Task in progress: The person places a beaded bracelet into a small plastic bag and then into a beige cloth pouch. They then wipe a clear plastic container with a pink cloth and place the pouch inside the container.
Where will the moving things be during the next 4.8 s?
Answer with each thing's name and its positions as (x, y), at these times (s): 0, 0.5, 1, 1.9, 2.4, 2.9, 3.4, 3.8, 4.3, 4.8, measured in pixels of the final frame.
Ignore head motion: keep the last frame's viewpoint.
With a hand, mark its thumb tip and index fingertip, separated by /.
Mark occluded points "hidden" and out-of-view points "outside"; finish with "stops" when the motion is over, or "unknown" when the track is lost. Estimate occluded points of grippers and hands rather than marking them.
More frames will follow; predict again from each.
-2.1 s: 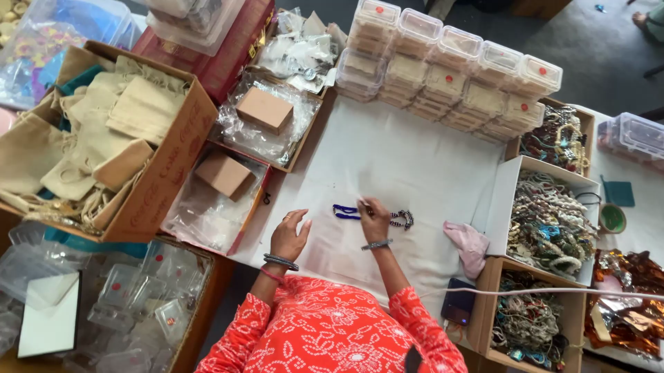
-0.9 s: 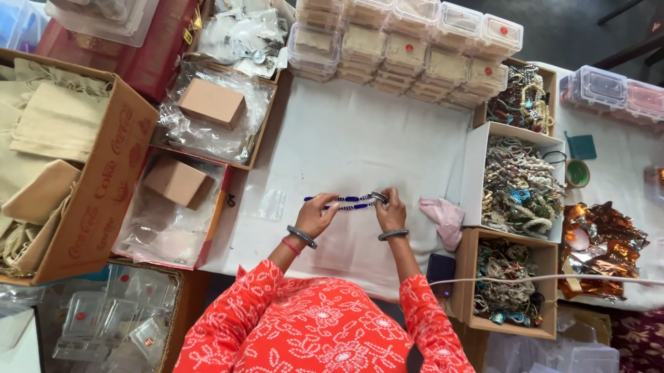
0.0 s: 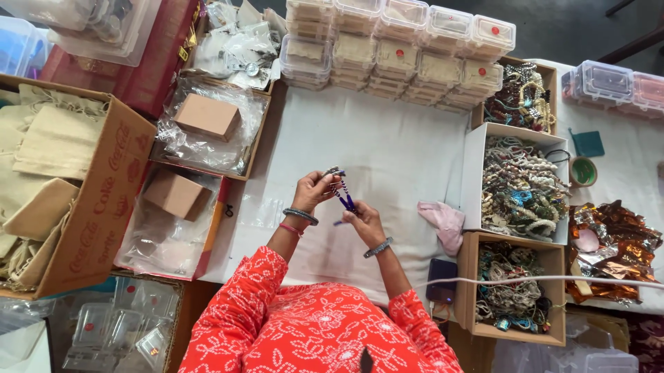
blue and silver beaded bracelet: (343, 195) (351, 214) (350, 215) (343, 221) (332, 213) (338, 217) (339, 223) stops
small clear plastic bag: (260, 211) (260, 211) (260, 211) (260, 211) (260, 211) (260, 211) (260, 211) (260, 211) (257, 230) (266, 220)
left hand: (329, 175)/(332, 177) (326, 196)/(321, 200) (335, 225)/(341, 214) (342, 242)/(343, 224) (334, 253)/(335, 226) (335, 253)/(336, 226) (335, 253)/(337, 227) (336, 252)/(337, 227) (280, 237)/(262, 217) (325, 238)/(320, 212)
right hand: (344, 213)/(344, 205) (371, 228)/(374, 219) (373, 233)/(373, 223) (369, 218)/(367, 212) (345, 206)/(345, 200) (362, 215)/(363, 208) (370, 224)/(362, 222) (354, 218)/(358, 209) (361, 222)/(352, 217) (360, 229)/(351, 222)

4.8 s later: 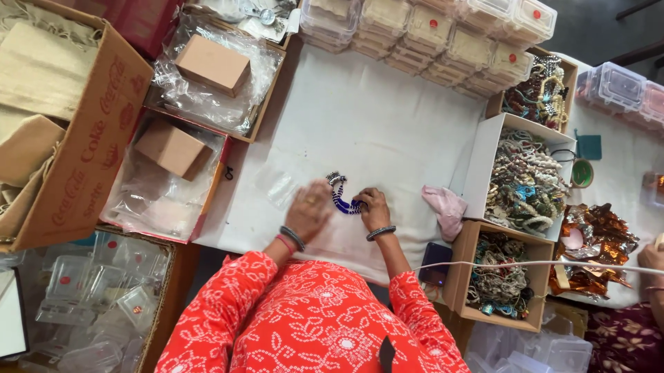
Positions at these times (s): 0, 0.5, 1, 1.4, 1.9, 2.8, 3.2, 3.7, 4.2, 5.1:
blue and silver beaded bracelet: (343, 197) (342, 196) (341, 191) (342, 190) (344, 191) (339, 186) (343, 187) (345, 186) (335, 184) (340, 183)
small clear plastic bag: (276, 186) (276, 186) (276, 186) (276, 186) (276, 186) (276, 186) (276, 186) (276, 186) (280, 182) (293, 165)
left hand: (330, 210)/(328, 183) (334, 218)/(332, 189) (326, 202)/(321, 174) (332, 201)/(331, 174) (334, 199)/(335, 173) (334, 198)/(332, 173) (339, 198)/(337, 171) (340, 199)/(342, 172) (283, 185)/(269, 162) (290, 163)/(289, 164)
right hand: (365, 205)/(356, 196) (349, 199)/(365, 195) (355, 197)/(364, 184) (352, 195)/(345, 185) (349, 200)/(352, 185) (343, 191)/(344, 181) (349, 194)/(350, 179) (346, 197)/(350, 181) (334, 206)/(341, 181) (359, 198)/(361, 190)

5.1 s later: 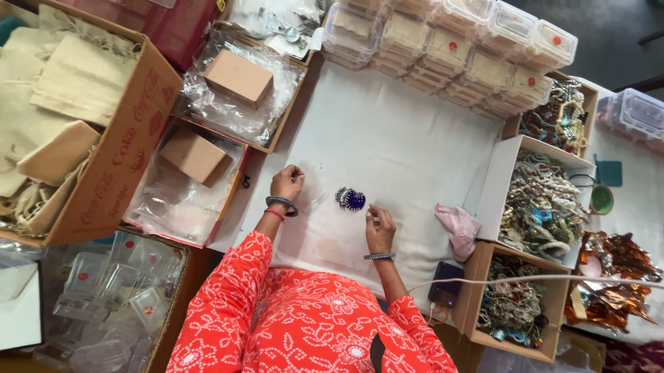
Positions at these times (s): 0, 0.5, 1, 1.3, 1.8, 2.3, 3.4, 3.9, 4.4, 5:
small clear plastic bag: (305, 177) (310, 187) (326, 203) (324, 207) (350, 190) (350, 198) (322, 197) stops
left hand: (302, 175)/(301, 176) (302, 175)/(302, 173) (328, 197)/(321, 200) (316, 202)/(313, 204) (340, 192)/(342, 167) (355, 212)/(354, 177) (331, 212)/(319, 178) (330, 215)/(320, 181) stops
right hand: (368, 212)/(370, 204) (334, 196)/(329, 194) (329, 205)/(330, 205) (328, 205)/(327, 206) (351, 192)/(355, 190) (353, 198)/(355, 196) (334, 202)/(350, 182) (345, 203)/(371, 190) (339, 192)/(361, 186) (336, 195)/(348, 188)

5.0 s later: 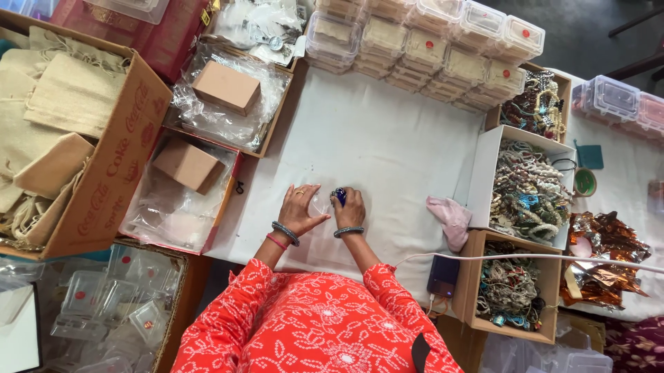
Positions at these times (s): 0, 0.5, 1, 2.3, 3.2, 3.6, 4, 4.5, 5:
blue and silver beaded bracelet: (339, 196) (358, 204) (357, 208) (360, 202) (357, 204) (356, 203) (357, 200) (354, 205) (353, 205)
small clear plastic bag: (319, 202) (331, 202) (348, 210) (357, 205) stops
left hand: (329, 217)/(319, 185) (335, 218)/(331, 183) (350, 226)/(357, 189) (364, 213)/(362, 179) (348, 195)/(356, 191) (357, 210)/(355, 196) (346, 196)/(350, 191) (352, 212)/(351, 200) (351, 208)/(352, 201)
right hand: (332, 198)/(343, 189) (352, 202)/(356, 196) (350, 213)/(354, 204) (364, 208)/(363, 195) (382, 198)/(375, 195) (369, 206)/(372, 199) (368, 209)/(369, 205) (362, 217)/(367, 209) (372, 210)/(372, 207)

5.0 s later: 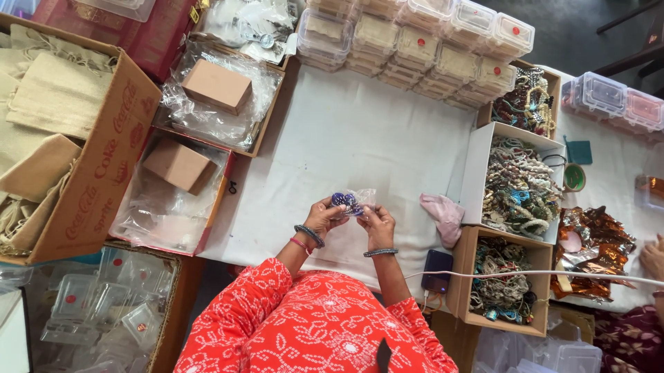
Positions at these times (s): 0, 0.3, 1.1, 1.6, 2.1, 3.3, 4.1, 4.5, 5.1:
blue and silver beaded bracelet: (347, 203) (347, 206) (348, 205) (345, 208) (344, 208) (351, 207) (363, 182) stops
small clear plastic bag: (355, 201) (355, 203) (357, 203) (353, 205) (352, 204) (358, 211) (369, 184) (369, 186) (375, 185)
left hand: (344, 206)/(346, 199) (346, 210)/(348, 200) (344, 209)/(348, 201) (347, 216)/(348, 204) (346, 217)/(349, 204) (339, 201)/(345, 203) (296, 207)/(300, 205) (216, 219)/(221, 214) (179, 215)/(176, 214)
right hand: (365, 208)/(366, 205) (365, 206)/(366, 207) (363, 213)/(366, 208) (360, 210)/(366, 213) (360, 212)/(364, 212) (359, 212)/(362, 208) (365, 184)/(382, 189) (375, 184)/(393, 182) (391, 199)/(396, 197)

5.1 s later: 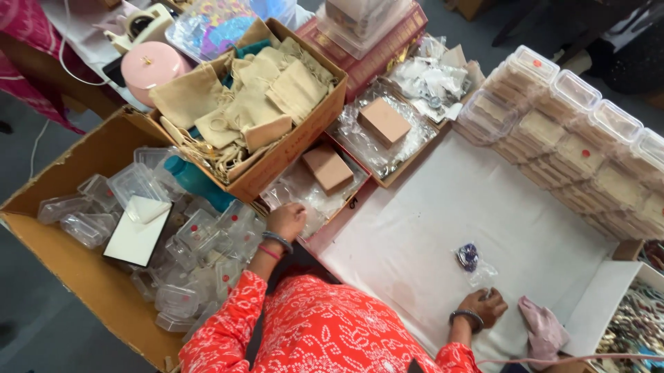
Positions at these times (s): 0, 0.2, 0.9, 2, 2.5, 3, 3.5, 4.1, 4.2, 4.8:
beige cloth pouch: hidden hidden hidden (349, 141) (443, 250) (428, 261) (406, 228) (430, 253) (430, 252) (420, 253)
left hand: (305, 210)/(302, 209) (313, 217)/(308, 213) (226, 91)/(228, 88) (334, 134)/(332, 123) (446, 253)/(443, 239) (426, 259)/(426, 246) (394, 210)/(396, 206) (416, 231)/(421, 233) (419, 234)/(424, 235) (408, 228)/(413, 225)
right hand: (488, 289)/(494, 289) (487, 288)/(493, 289) (490, 289)/(495, 291) (478, 286)/(495, 288) (451, 262)/(449, 252) (476, 270)/(462, 251) (448, 255)/(440, 257) (442, 273)/(445, 265) (435, 272)/(438, 263) (422, 281)/(418, 274)

